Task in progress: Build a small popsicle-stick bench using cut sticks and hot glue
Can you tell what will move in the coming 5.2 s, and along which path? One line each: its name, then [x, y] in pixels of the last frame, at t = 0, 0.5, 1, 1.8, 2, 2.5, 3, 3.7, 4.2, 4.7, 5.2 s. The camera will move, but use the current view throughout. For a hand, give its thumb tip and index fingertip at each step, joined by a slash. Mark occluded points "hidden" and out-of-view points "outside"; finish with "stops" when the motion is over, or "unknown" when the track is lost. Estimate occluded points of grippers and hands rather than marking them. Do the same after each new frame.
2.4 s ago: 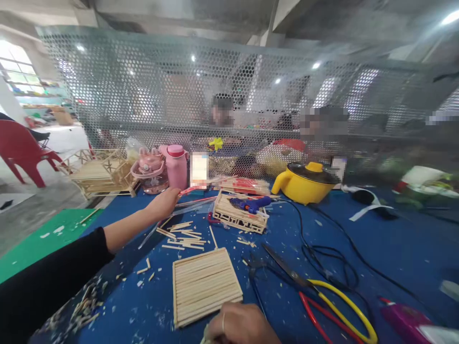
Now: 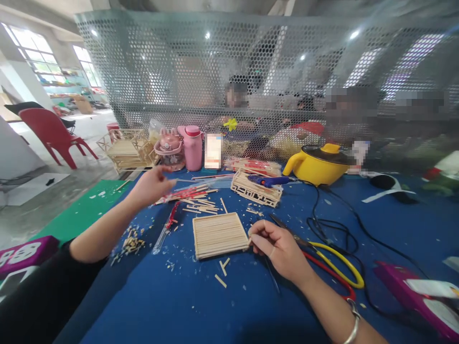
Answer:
pair of bamboo chopsticks: hidden hidden hidden [188, 190] [195, 186] [235, 233] [234, 267] [171, 278] [168, 260] stops
red and clear chopstick wrapper: hidden hidden hidden [183, 192] [191, 188] [227, 239] [248, 265] [108, 165] [136, 188] hidden hidden
short cut stick: [250, 240] [247, 239] [244, 242] [243, 245] [242, 245] hidden hidden hidden hidden hidden hidden
right hand: [251, 235]/[251, 239] [248, 233]/[249, 236] [246, 236]/[246, 240] [243, 241]/[245, 245] [245, 241]/[246, 245] [253, 227]/[243, 219] [218, 260]/[210, 289] [179, 323]/outside [177, 323]/[173, 343] [181, 334]/outside [265, 284]/[245, 278]

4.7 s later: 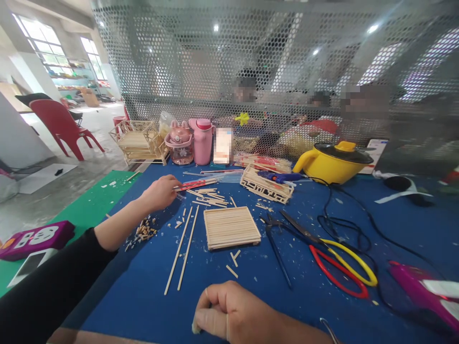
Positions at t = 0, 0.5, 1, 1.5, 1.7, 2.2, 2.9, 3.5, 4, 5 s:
pair of bamboo chopsticks: [195, 184] [194, 185] [197, 182] [193, 162] [219, 195] [236, 212] [189, 255] [181, 219] stops
red and clear chopstick wrapper: [196, 183] [196, 184] [191, 183] [192, 164] [214, 195] [227, 217] [148, 181] [169, 182] stops
left hand: [173, 190]/[182, 186] [175, 195]/[176, 193] [178, 187]/[177, 189] [181, 178]/[183, 177] [195, 193]/[199, 196] [226, 219]/[228, 230] [147, 169]/[150, 172] [194, 244]/[186, 237] [215, 241]/[207, 217] [213, 249]/[213, 206]
right hand: [199, 318]/[195, 333] [278, 277]/[256, 270] [268, 265]/[257, 259] [255, 230]/[255, 210] [253, 210]/[255, 187] [239, 224]/[226, 216] [190, 294]/[195, 335] [244, 305]/[234, 312] unknown

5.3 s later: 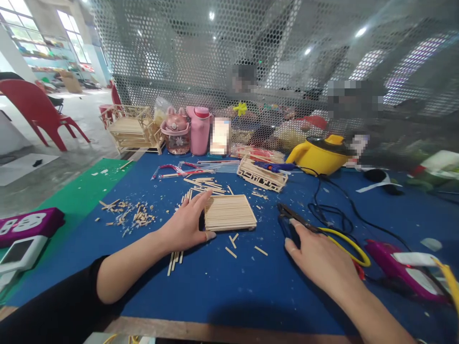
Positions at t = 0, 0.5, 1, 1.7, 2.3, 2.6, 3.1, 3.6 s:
short cut stick: [235, 237] [235, 237] [235, 237] [234, 239] [213, 216] [208, 219] stops
left hand: [213, 233]/[213, 190] [190, 224]/[196, 197] [214, 230]/[211, 211] [195, 225]/[202, 197] [206, 229]/[203, 228] [206, 226]/[206, 230] stops
right hand: [290, 236]/[292, 221] [258, 198]/[253, 195] [257, 227]/[254, 224] [240, 239]/[237, 242] [213, 220]/[212, 219] [210, 219]/[209, 222] stops

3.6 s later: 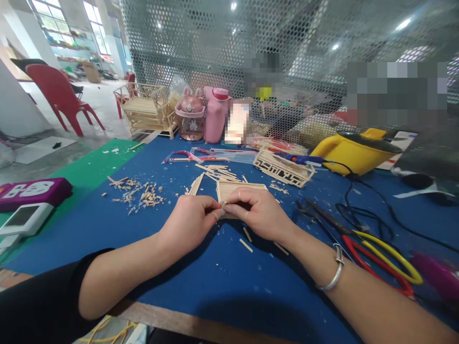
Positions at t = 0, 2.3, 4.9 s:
blue hot glue gun: [303, 160] hidden [350, 172]
left hand: [221, 210]/[223, 216] [227, 202]/[224, 207] [230, 205]/[226, 208]

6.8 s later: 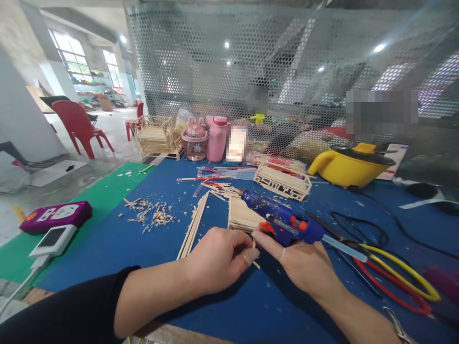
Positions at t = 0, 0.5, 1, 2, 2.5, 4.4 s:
blue hot glue gun: [285, 221] [369, 165] hidden [318, 192] [312, 194] [373, 181]
short cut stick: [254, 245] [240, 225] [228, 210] [231, 214] stops
left hand: [255, 252]/[252, 261] [245, 231]/[244, 236] [234, 215]/[231, 214] [234, 217]/[231, 213] [233, 218]/[229, 215] [232, 220]/[230, 219]
right hand: [262, 240]/[251, 235] [319, 176]/[316, 183] outside [297, 196]/[294, 202] [293, 199]/[290, 202] [345, 182]/[338, 183]

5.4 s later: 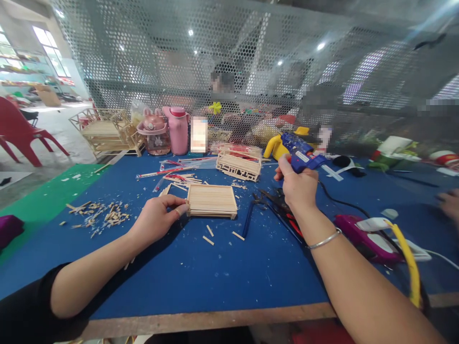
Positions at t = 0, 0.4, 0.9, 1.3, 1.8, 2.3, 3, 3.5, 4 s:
blue hot glue gun: [301, 153] [265, 153] [274, 153] [283, 152] [299, 152] [291, 163] [272, 169] [247, 175] [236, 184]
right hand: [281, 158]/[278, 161] [258, 160]/[261, 149] unknown

